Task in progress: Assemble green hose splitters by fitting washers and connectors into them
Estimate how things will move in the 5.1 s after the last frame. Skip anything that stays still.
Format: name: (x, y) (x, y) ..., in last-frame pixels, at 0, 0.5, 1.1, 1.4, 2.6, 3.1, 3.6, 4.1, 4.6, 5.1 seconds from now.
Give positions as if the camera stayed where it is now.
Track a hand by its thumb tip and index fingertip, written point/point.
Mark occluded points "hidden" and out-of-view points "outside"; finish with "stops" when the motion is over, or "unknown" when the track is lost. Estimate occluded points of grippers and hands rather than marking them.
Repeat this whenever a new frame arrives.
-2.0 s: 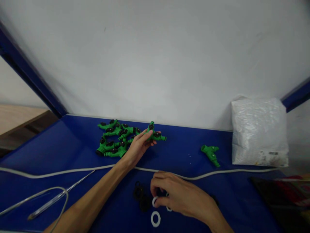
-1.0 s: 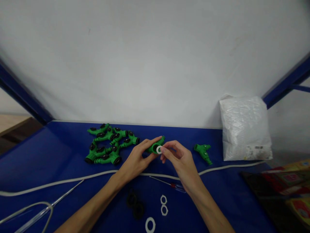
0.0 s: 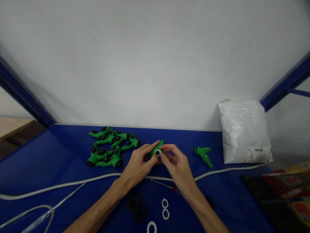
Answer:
green Y-shaped hose splitter: (157, 149) (158, 144) (157, 131) (157, 134) (150, 141) stops
small white washer: (158, 153) (159, 148) (156, 136) (155, 139) (153, 145) hidden hidden hidden hidden hidden
left hand: (157, 154)/(161, 142) (158, 151)/(161, 137) (156, 138)/(158, 127) (155, 139)/(158, 130) (148, 134)/(155, 137) (150, 135)/(157, 138) (152, 136)/(157, 138) (152, 136)/(157, 139) stops
right hand: (159, 153)/(160, 150) (161, 150)/(162, 149) (160, 137)/(160, 131) (157, 140)/(158, 130) (155, 143)/(152, 141) (154, 145)/(153, 145) (152, 147)/(157, 147) (153, 149)/(158, 149) stops

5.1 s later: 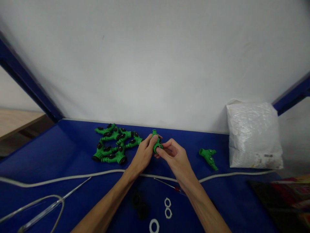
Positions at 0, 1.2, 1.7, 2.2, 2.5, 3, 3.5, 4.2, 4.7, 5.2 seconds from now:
green Y-shaped hose splitter: (156, 142) (151, 141) (151, 142) (154, 144) (152, 146) (151, 147) (152, 147) (154, 146) (153, 147) (153, 149)
black threaded connector: (137, 200) (155, 144) (154, 145) (158, 145) (155, 144) (155, 145) (155, 147) (157, 147) stops
left hand: (157, 137)/(162, 140) (151, 132)/(158, 136) (155, 133)/(158, 141) (156, 135)/(161, 143) (155, 134)/(159, 146) (155, 134)/(159, 145) (156, 135)/(160, 147) (157, 135)/(160, 146) stops
right hand: (156, 148)/(162, 150) (158, 145)/(153, 140) (160, 150)/(151, 142) (152, 149)/(157, 141) (156, 151)/(153, 140) (157, 151)/(153, 142) (157, 152)/(153, 143) (157, 152)/(156, 144) (158, 154)/(156, 144) (157, 155)/(154, 145)

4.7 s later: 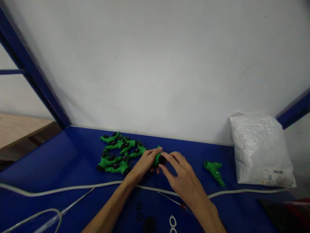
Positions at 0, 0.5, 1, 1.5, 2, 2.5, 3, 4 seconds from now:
right hand: (162, 165)/(161, 155) (161, 167)/(159, 156) (162, 167)/(159, 156) (159, 166)/(160, 156) (160, 166)/(160, 164) (158, 168)/(155, 159) (159, 166)/(158, 160) (157, 169)/(155, 159)

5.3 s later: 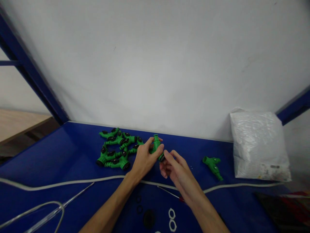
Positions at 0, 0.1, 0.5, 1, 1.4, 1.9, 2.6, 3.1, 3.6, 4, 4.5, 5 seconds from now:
green Y-shaped hose splitter: (157, 146) (157, 146) (156, 154) (158, 150) (157, 146) (158, 146) (158, 146) (157, 148) (158, 147) (156, 148) (157, 150) (157, 152)
small white washer: (172, 214) (172, 214) (172, 214) (172, 214) (172, 214) (172, 214) (172, 214) (172, 214) (172, 214) (172, 214) (171, 211) (163, 155)
left hand: (163, 145)/(162, 142) (163, 145)/(163, 142) (161, 146)/(162, 154) (163, 145)/(164, 151) (162, 144)/(163, 144) (160, 140)/(162, 144) (159, 140)/(161, 143) (159, 140)/(160, 148) (160, 141)/(161, 148) (157, 138)/(161, 143) (160, 140)/(164, 146) (159, 140)/(163, 148)
right hand: (165, 150)/(168, 159) (166, 149)/(167, 160) (157, 162)/(156, 152) (160, 160)/(159, 155) (159, 157)/(162, 157) (165, 151)/(166, 157) (162, 154)/(165, 156) (157, 161)/(159, 152) (158, 156)/(163, 157) (170, 194)/(169, 195) (175, 215)/(167, 211) (163, 152)/(165, 157)

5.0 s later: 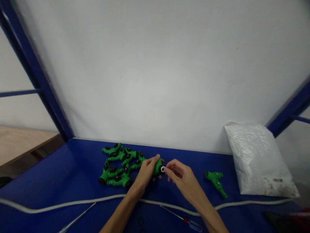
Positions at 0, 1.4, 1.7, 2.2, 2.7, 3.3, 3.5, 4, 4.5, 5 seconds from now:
green Y-shaped hose splitter: (158, 167) (158, 166) (163, 160) (166, 159) (167, 160) (166, 158) stops
black threaded connector: (161, 170) (161, 169) (166, 166) (167, 165) (168, 167) (166, 166) (166, 164) stops
small white washer: (163, 170) (163, 169) (166, 166) (167, 165) (168, 167) (166, 167) (166, 164) stops
left hand: (160, 154)/(163, 162) (160, 155)/(160, 158) (161, 156)/(164, 155) (166, 167)/(166, 152) (166, 168)/(167, 153) (165, 166)/(166, 151) (164, 165)/(165, 150) (168, 163)/(165, 152) (168, 163)/(167, 154) (168, 163)/(167, 154)
right hand: (163, 166)/(165, 171) (163, 169)/(160, 162) (168, 165)/(165, 160) (168, 165)/(166, 159) (168, 167)/(167, 161) (168, 167)/(167, 160) (168, 166)/(166, 158) stops

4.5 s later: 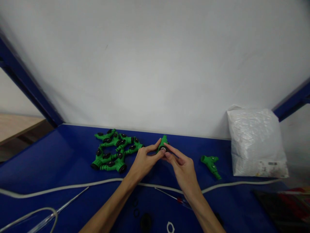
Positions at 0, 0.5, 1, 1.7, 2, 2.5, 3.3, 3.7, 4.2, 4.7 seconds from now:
green Y-shaped hose splitter: (163, 143) (163, 143) (164, 143) (163, 144) (160, 146) (160, 149) stops
black threaded connector: (163, 149) (163, 149) (164, 149) (163, 149) (161, 153) (162, 156) (162, 155) (162, 155) (162, 156) (161, 158)
small white washer: (163, 150) (163, 149) (164, 149) (163, 149) (161, 153) (162, 156) hidden hidden hidden hidden
left hand: (164, 150)/(164, 141) (164, 150)/(164, 140) (165, 149)/(165, 140) (160, 143)/(164, 140) (159, 142)/(167, 147) (162, 143)/(168, 147) unknown
right hand: (166, 152)/(164, 144) (166, 153)/(164, 144) (167, 152)/(165, 144) (165, 152)/(164, 143) (163, 154)/(162, 147) (163, 155)/(162, 151) (163, 154)/(162, 148) (164, 154)/(162, 150) (163, 154)/(162, 151) (161, 157)/(163, 155)

